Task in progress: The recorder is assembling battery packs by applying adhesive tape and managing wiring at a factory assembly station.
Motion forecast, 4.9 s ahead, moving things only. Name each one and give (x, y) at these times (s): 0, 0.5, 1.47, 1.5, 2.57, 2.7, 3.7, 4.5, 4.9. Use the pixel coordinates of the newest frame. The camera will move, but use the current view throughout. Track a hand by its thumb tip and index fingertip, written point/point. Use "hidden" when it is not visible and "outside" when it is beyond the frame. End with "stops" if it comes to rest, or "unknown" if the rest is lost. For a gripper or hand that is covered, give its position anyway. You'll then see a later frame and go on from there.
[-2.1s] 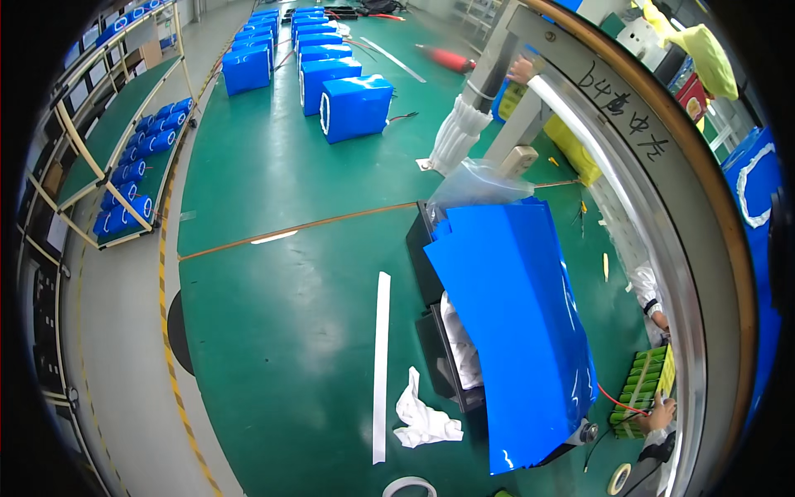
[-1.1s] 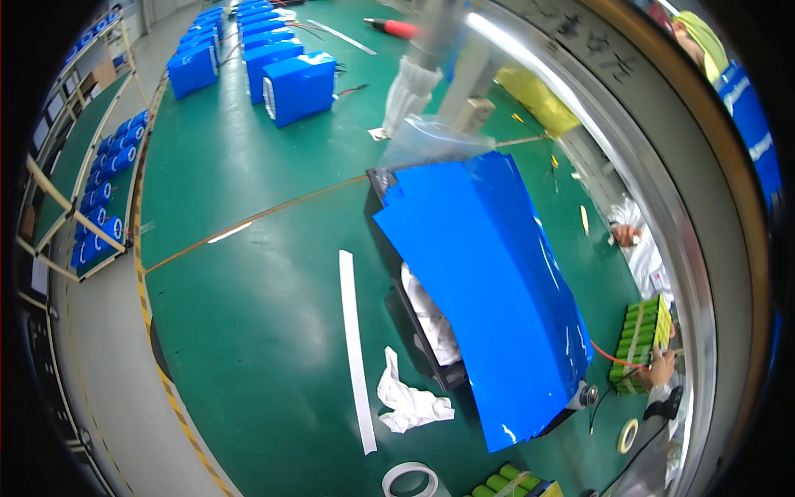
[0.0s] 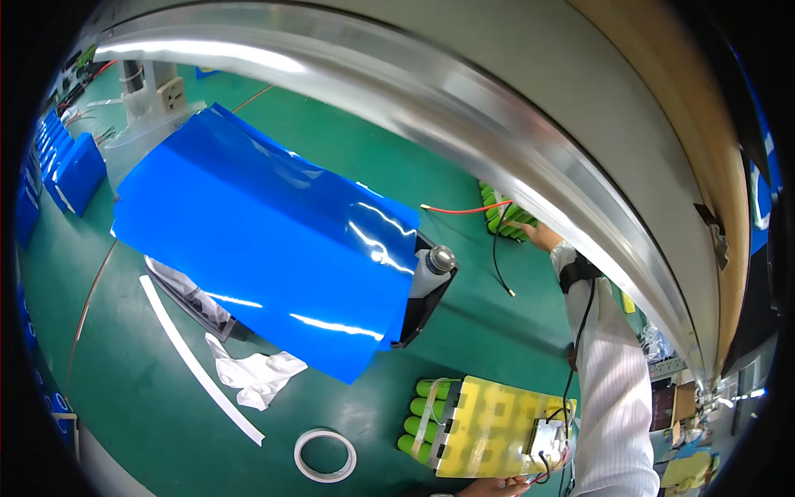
green battery pack with yellow top and circuit board: (487, 429) (480, 432) (468, 435) (468, 436) (472, 430) (467, 428) (438, 387) (478, 379) (486, 326)
green battery pack with yellow top: (504, 211) hidden hidden hidden (547, 231) stops
roll of clear yellowish tape: hidden hidden outside outside outside outside outside (428, 472) (429, 416)
left hand: (526, 486)/(533, 474) (518, 488)/(522, 480) (499, 493)/(507, 487) (498, 495)/(507, 488) (498, 490)/(505, 483) (495, 492)/(503, 484) (493, 486)/(494, 488) (443, 458)/(405, 415) (453, 398)/(418, 348)
right hand: (520, 230)/(531, 197) (539, 284)/(547, 255) (539, 400)/(551, 377) (539, 401)/(551, 378) (539, 400)/(551, 377) (537, 398)/(550, 375) (541, 393)/(551, 379) (504, 437)/(538, 404) (515, 382)/(532, 368)

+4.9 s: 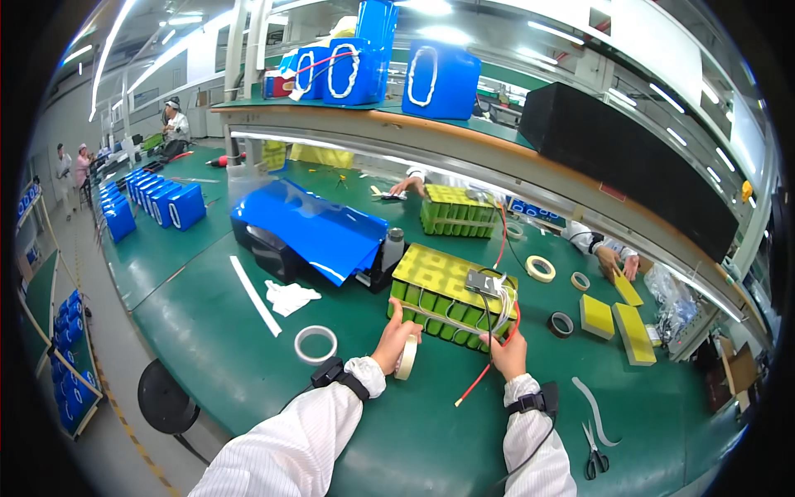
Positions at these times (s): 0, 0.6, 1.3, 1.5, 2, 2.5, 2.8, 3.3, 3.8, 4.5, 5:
green battery pack with yellow top and circuit board: (452, 297) (465, 268) (456, 263) stops
roll of clear yellowish tape: (406, 357) (422, 330) stops
left hand: (416, 325)/(395, 301) (424, 294)/(416, 288) (422, 298)/(421, 289) (423, 296)/(426, 288) (426, 302)/(436, 307) stops
right hand: (484, 336)/(499, 326) (512, 296)/(531, 288) (461, 290)/(478, 263) (458, 286)/(476, 262) (464, 287)/(475, 266) (465, 291)/(478, 263) (461, 290)/(476, 264) (462, 288)/(477, 264) (463, 288)/(477, 264) (461, 289)/(476, 262) (460, 284)/(479, 254)

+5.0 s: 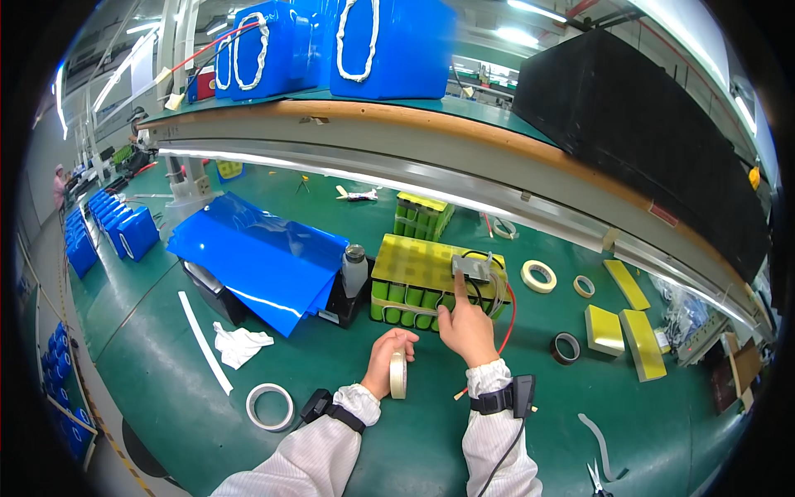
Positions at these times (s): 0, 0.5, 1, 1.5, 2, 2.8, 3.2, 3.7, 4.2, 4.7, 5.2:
left hand: (402, 336)/(414, 339) (401, 335)/(415, 339) (401, 335)/(414, 340) (400, 335)/(413, 339) (399, 335)/(413, 340) (402, 337)/(415, 340) (401, 336)/(414, 340) (401, 336)/(414, 340) (397, 336)/(409, 340) (389, 334)/(404, 340) (383, 332)/(402, 339)
right hand: (443, 312)/(466, 272) (441, 311)/(468, 270) (441, 312)/(467, 271) (440, 311)/(467, 271) (440, 311)/(467, 271) (456, 310)/(468, 275) (458, 311)/(468, 276) (467, 310)/(477, 278) (501, 296)/(510, 292) (502, 294)/(510, 296) (508, 288)/(512, 291)

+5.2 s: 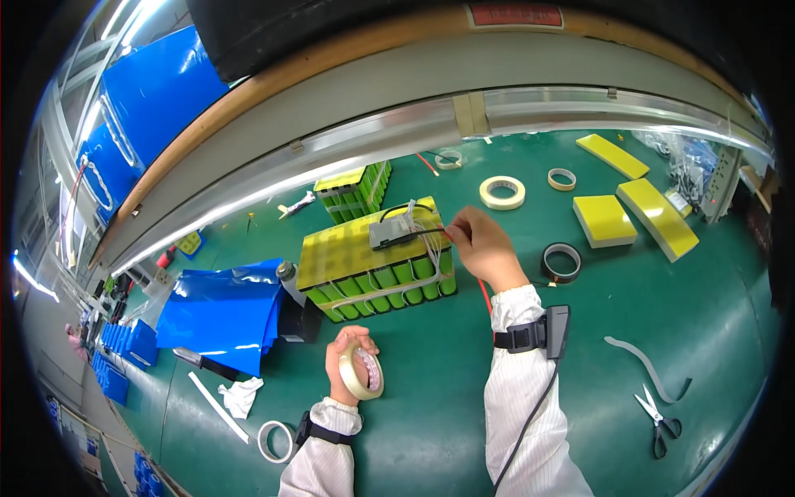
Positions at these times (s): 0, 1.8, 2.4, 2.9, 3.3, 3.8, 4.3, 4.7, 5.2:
green battery pack with yellow top and circuit board: (378, 261) (379, 262) (386, 261) (389, 256) (396, 263) (393, 285) (384, 287) stops
roll of clear yellowish tape: (361, 372) (358, 360) (363, 355) (364, 353) (366, 350) (361, 371) (351, 380) (336, 377) (339, 382)
left hand: (341, 335)/(364, 332) (333, 327)/(324, 307) (339, 322)/(334, 307) (342, 319)/(337, 299) (340, 318)/(338, 298) (336, 340)/(336, 318) (327, 348)/(331, 322) (302, 346)/(322, 326) (305, 350)/(323, 328)
right hand: (452, 228)/(459, 229) (454, 213)/(439, 219) (470, 215)/(448, 218) (481, 218)/(458, 217) (493, 223)/(471, 222) (499, 260)/(472, 258) (413, 457)/(398, 441) outside outside/(327, 487)

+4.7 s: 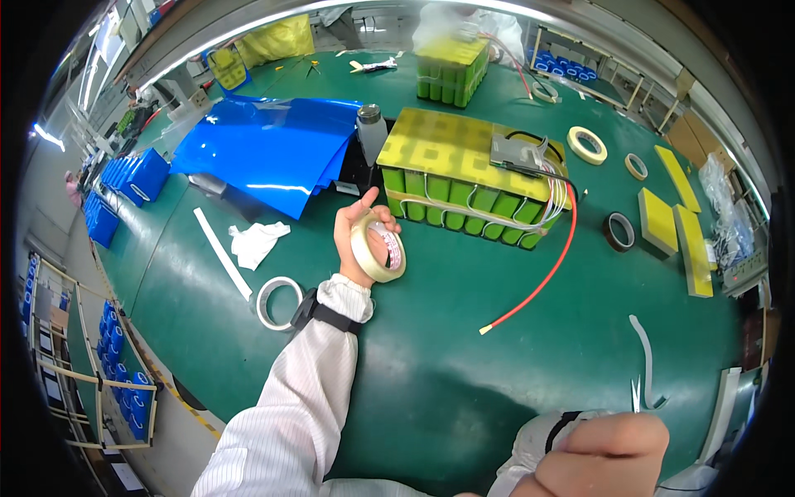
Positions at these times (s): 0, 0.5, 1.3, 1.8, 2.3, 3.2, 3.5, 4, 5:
roll of clear yellowish tape: (378, 248) (381, 255) (391, 253) (390, 254) (394, 254) (397, 257) (400, 255) (401, 255) (409, 290)
left hand: (356, 203)/(381, 189) (357, 207)/(383, 191) (376, 208)/(395, 190) (376, 210)/(393, 191) (379, 209)/(394, 190) (383, 211)/(396, 193) (387, 211)/(398, 193) (391, 209)/(401, 191) (397, 243)/(413, 229)
right hand: outside/(485, 489) (475, 407)/(449, 382) (478, 288)/(487, 233) (472, 259)/(487, 235) (472, 259)/(487, 236) (475, 242)/(495, 235) (477, 239)/(495, 235) (477, 232)/(497, 230) (484, 217)/(502, 200)

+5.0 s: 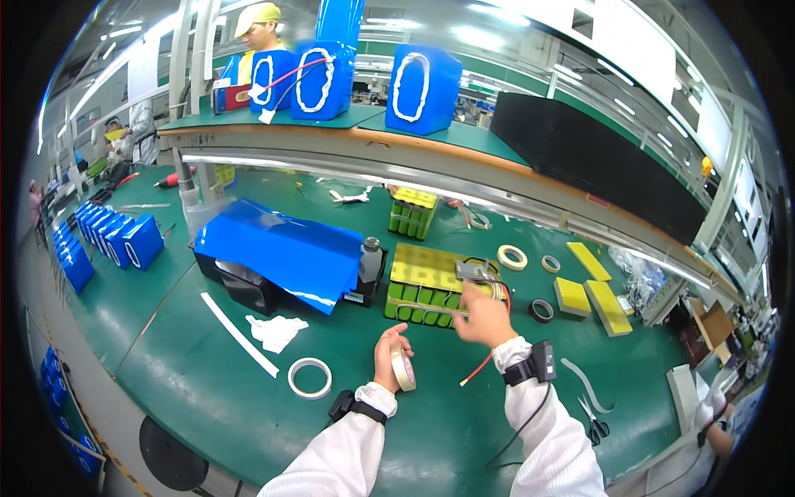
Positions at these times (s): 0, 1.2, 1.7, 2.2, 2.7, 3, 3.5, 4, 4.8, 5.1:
green battery pack with yellow top and circuit board: (441, 287) (441, 287) (441, 287) (441, 287) (441, 292) (440, 292) (430, 298) (438, 325) (444, 350) (448, 353)
roll of clear yellowish tape: (404, 369) (402, 369) (403, 369) (388, 371) (359, 347) (364, 342) (368, 353) (362, 389) (350, 399) (358, 368)
left hand: (395, 335)/(403, 326) (393, 334)/(404, 330) (396, 335)/(407, 327) (384, 335)/(394, 327) (362, 310)/(370, 299) (368, 305)/(377, 305) (377, 321)/(375, 307) (378, 361)/(375, 333) (343, 370)/(332, 346) (359, 349)/(345, 337)
right hand: (457, 311)/(466, 300) (443, 336)/(452, 325) (447, 326)/(457, 310) (444, 303)/(450, 301) (471, 338)/(482, 323) (475, 334)/(483, 321) (477, 340)/(478, 330) (492, 378)/(488, 359) (497, 409)/(499, 393) (492, 351)/(489, 348)

